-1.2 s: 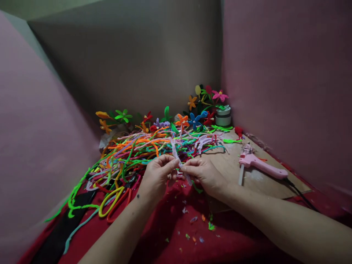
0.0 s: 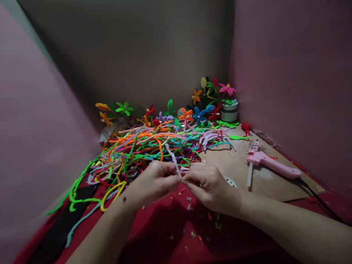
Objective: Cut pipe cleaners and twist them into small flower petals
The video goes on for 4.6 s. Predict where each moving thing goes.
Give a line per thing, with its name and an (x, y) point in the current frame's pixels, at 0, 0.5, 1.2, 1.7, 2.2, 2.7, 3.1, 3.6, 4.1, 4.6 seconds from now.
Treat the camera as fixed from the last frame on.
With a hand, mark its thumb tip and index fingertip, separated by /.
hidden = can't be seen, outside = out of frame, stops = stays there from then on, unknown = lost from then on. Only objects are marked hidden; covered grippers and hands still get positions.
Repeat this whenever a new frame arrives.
lavender pipe cleaner: (178, 169) (182, 168) (186, 161) (179, 165) (181, 169) (179, 177) (183, 173) (186, 181) (186, 174) (182, 171)
left hand: (182, 180)/(180, 187) (179, 168)/(180, 165) (184, 166)/(182, 173) (179, 166)/(176, 176) (181, 177)/(174, 185) (181, 181)/(175, 190) (183, 172)/(180, 179) (183, 166)/(183, 172) (181, 165)/(182, 168) (182, 162)/(180, 169)
right hand: (188, 181)/(186, 190) (187, 171)/(187, 178) (187, 172)/(189, 180) (184, 171)/(186, 180) (182, 178)/(182, 180) (184, 181)/(177, 177) (184, 175)/(187, 180) (183, 173)/(192, 179) (180, 174)/(188, 187) (181, 176)/(183, 187)

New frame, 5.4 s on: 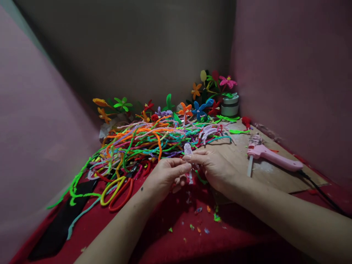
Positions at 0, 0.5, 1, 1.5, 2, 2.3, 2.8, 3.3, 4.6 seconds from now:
left hand: (190, 165)/(191, 171) (195, 168)/(195, 171) (194, 168)/(193, 174) (194, 169)/(194, 171) (192, 163)/(187, 176) (194, 164)/(190, 175) (191, 163)/(191, 172) (186, 170)/(188, 163) (185, 170)/(187, 171)
right hand: (186, 159)/(190, 165) (188, 155)/(189, 157) (187, 154)/(192, 159) (187, 155)/(189, 157) (188, 152)/(191, 158) (190, 150)/(193, 156) (190, 149)/(192, 152) (192, 149)/(197, 153) (184, 163)/(190, 170)

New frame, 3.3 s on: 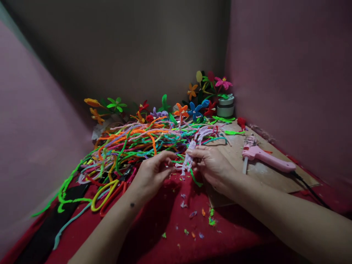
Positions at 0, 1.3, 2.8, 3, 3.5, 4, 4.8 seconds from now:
lavender pipe cleaner: (188, 157) (180, 159) (182, 160) (181, 161) (182, 165) (182, 167) (183, 164)
left hand: (181, 172)/(183, 166) (179, 173)/(181, 174) (185, 171)/(179, 174) (185, 169)/(181, 172) (183, 175)/(182, 167) (182, 180)/(182, 175) (182, 170)/(184, 170)
right hand: (187, 151)/(192, 155) (179, 166)/(185, 173) (180, 163)/(182, 167) (179, 167)/(181, 169) (180, 164)/(184, 165) (181, 165)/(182, 165) (180, 161)/(183, 163)

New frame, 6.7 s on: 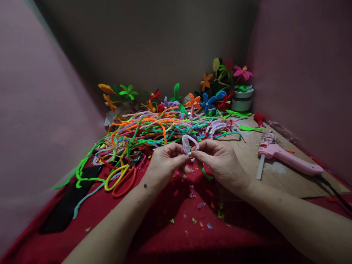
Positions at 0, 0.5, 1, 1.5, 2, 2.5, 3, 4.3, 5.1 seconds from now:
lavender pipe cleaner: (188, 145) (191, 144) (192, 145) (189, 148) (189, 149) (187, 151) (185, 155) (185, 154) (192, 149)
left hand: (194, 156)/(190, 156) (192, 155)/(191, 155) (194, 156)/(194, 157) (191, 161)/(192, 162) (191, 158)/(191, 156) (191, 154)/(190, 153) (191, 158)/(187, 162) (193, 155)/(187, 160) (192, 160)/(188, 167)
right hand: (193, 152)/(194, 154) (192, 154)/(194, 159) (192, 154)/(196, 154) (192, 161)/(194, 159) (190, 156)/(196, 159) (188, 160)/(193, 164) (189, 168)/(194, 175) (187, 169)/(191, 172) (189, 153)/(196, 161)

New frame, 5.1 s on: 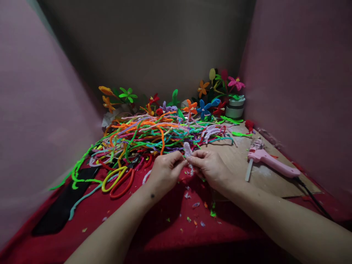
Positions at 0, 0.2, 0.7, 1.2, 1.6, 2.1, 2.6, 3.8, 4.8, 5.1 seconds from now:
lavender pipe cleaner: (188, 153) (188, 147) (182, 138) (178, 145) (179, 145) (177, 153) (174, 160) (176, 159) (181, 149) (181, 153)
left hand: (188, 163)/(184, 170) (186, 157)/(184, 163) (186, 155)/(184, 157) (178, 153)/(174, 156) (178, 154)/(174, 158) (179, 155)/(179, 159) (176, 152)/(177, 157) (179, 153)/(177, 159) (183, 157)/(182, 159) (181, 157)/(180, 163)
right hand: (186, 157)/(192, 164) (186, 153)/(189, 159) (178, 145)/(181, 151) (175, 150)/(179, 156) (176, 151)/(179, 158) (176, 163)/(181, 168) (173, 166)/(179, 168) (173, 166)/(180, 170) (179, 153)/(179, 155) (184, 145)/(185, 152)

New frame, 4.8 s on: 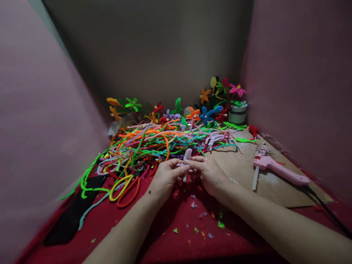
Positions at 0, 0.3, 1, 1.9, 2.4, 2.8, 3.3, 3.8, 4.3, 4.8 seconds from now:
lavender pipe cleaner: (187, 158) (187, 161) (189, 158) (191, 157) (193, 158) (191, 158) (194, 157) (188, 160) (190, 162) (195, 140)
left hand: (189, 165)/(188, 168) (187, 165)/(186, 171) (187, 164)/(186, 166) (184, 163)/(185, 169) (186, 172)/(186, 174) (182, 162)/(186, 171) (186, 172)/(187, 177) (187, 171)/(188, 176) (192, 173)/(191, 178) (196, 150)/(193, 154)
right hand: (185, 162)/(185, 163) (190, 154)/(191, 161) (188, 158)/(188, 162) (187, 161)/(190, 166) (188, 165)/(196, 170) (187, 161)/(191, 166) (188, 163)/(195, 168) (187, 158)/(189, 164) (191, 153)/(188, 159) (184, 181)/(181, 184)

